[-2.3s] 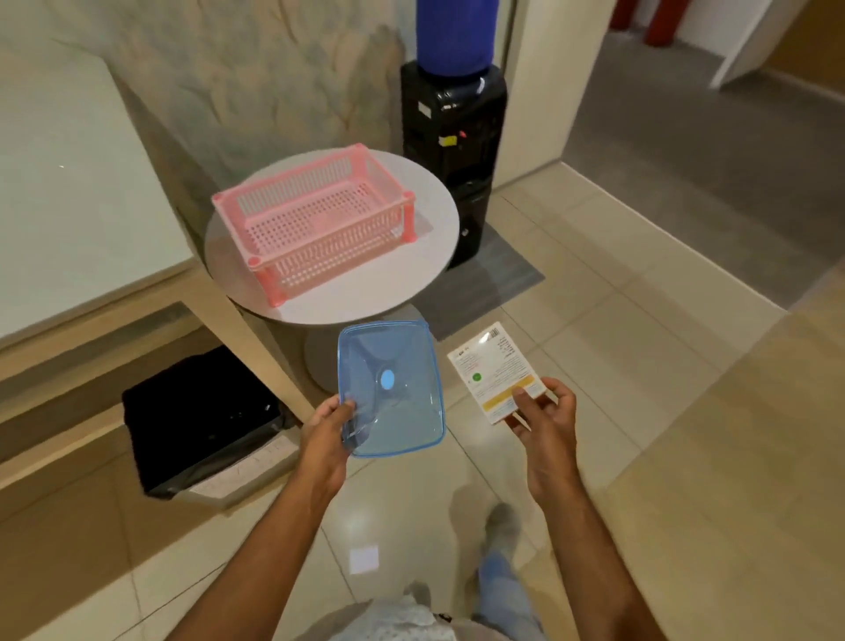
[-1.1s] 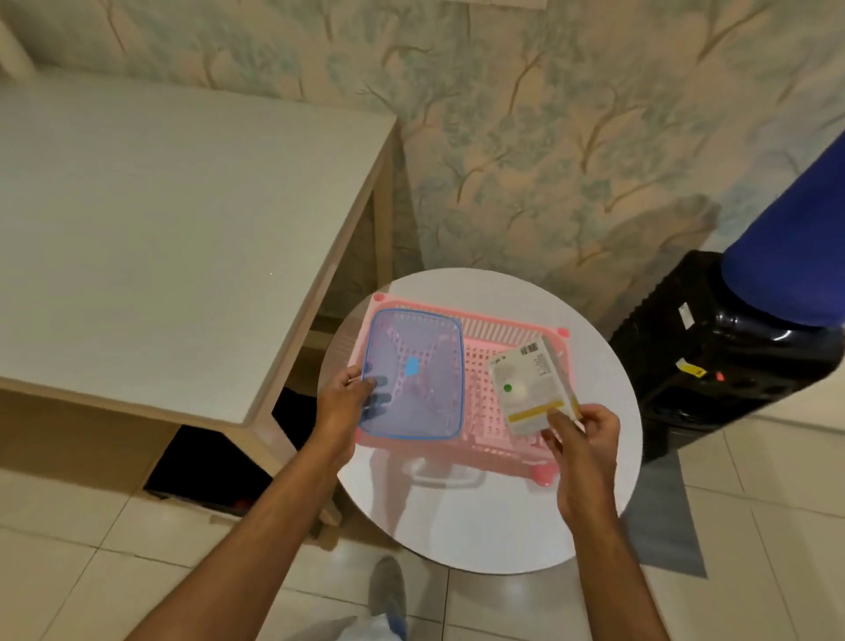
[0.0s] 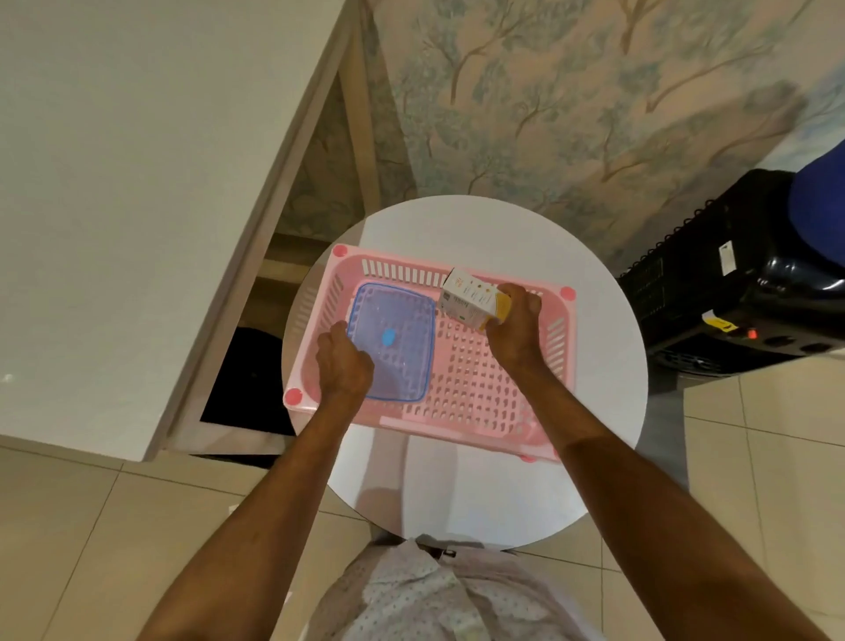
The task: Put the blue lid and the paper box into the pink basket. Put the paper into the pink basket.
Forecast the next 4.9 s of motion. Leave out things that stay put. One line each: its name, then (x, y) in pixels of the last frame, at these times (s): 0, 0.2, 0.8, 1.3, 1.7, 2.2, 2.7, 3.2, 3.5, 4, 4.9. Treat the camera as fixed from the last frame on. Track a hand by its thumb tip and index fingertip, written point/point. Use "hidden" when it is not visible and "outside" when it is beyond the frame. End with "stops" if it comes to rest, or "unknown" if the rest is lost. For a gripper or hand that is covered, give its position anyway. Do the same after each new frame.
left hand: (360, 355)/(349, 330) (385, 365)/(376, 334) (375, 383)/(377, 339) (391, 375)/(380, 337) (394, 380)/(372, 346) (360, 517)/(330, 472) outside outside outside outside outside
right hand: (488, 320)/(498, 292) (485, 316)/(493, 286) (489, 308)/(489, 291) (478, 329)/(497, 296) (452, 363)/(483, 327) (419, 479)/(442, 425) outside/(328, 605) outside outside outside (251, 608)/(247, 583)

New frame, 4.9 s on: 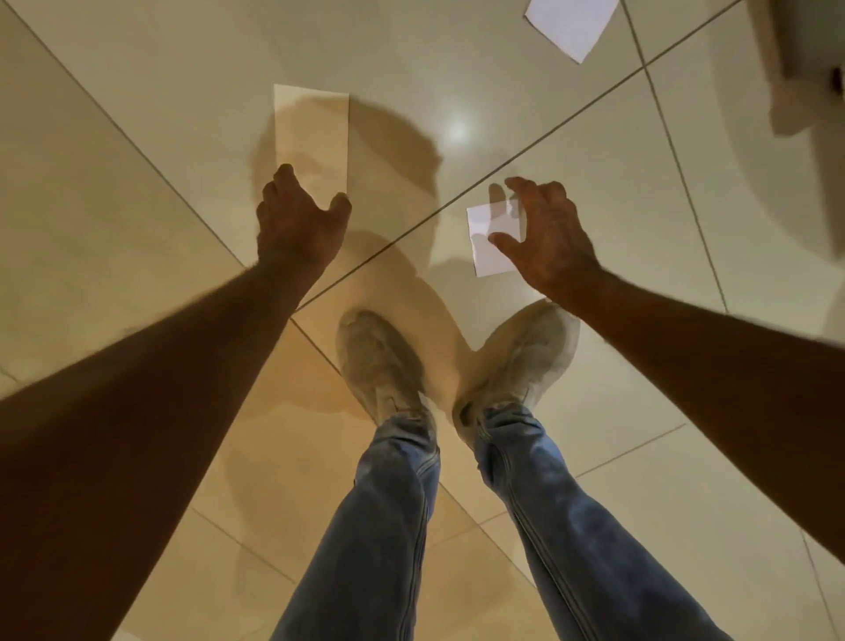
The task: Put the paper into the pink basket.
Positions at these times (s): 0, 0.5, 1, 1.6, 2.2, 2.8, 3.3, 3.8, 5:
cream rectangular paper: (312, 143) (312, 143) (308, 138) (311, 142) (310, 142) (310, 143) (312, 151) (323, 165) hidden
small white paper square: (495, 238) (495, 238) (494, 238) (557, 83) (558, 23) (561, 51) (576, 53) (575, 63) hidden
small white paper square: (572, 19) (572, 19) (572, 19) (572, 19) (572, 19) (572, 18) (573, 44) (581, 57) hidden
left hand: (341, 193)/(285, 166) (348, 175)/(282, 147) (348, 162)/(276, 138) (348, 164)/(263, 142) (348, 167)/(265, 143) (347, 163)/(270, 135) (352, 172)/(274, 145) (350, 176)/(285, 162) unknown
right hand: (493, 238)/(512, 182) (489, 255)/(511, 199) (496, 251)/(507, 205) (568, 79)/(588, 52) (552, 44)/outside (552, 58)/(602, 7) (549, 82)/(614, 28) (560, 78)/(604, 54) unknown

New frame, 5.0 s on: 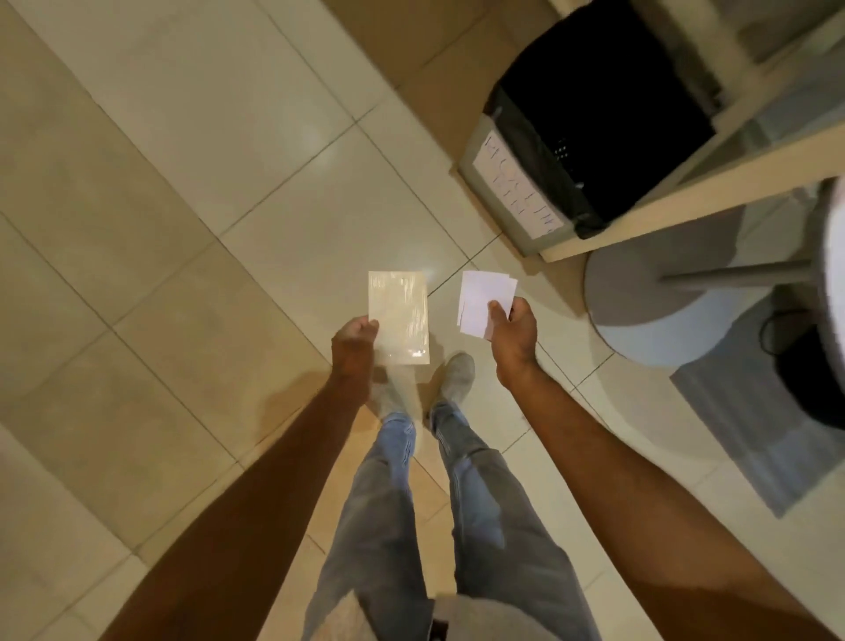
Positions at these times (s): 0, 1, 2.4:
cream rectangular paper: (399, 317) outside outside
small white paper square: (487, 305) outside outside
small white paper square: (483, 303) outside outside
left hand: (374, 326)/(382, 331) outside outside
right hand: (495, 304)/(500, 300) outside outside

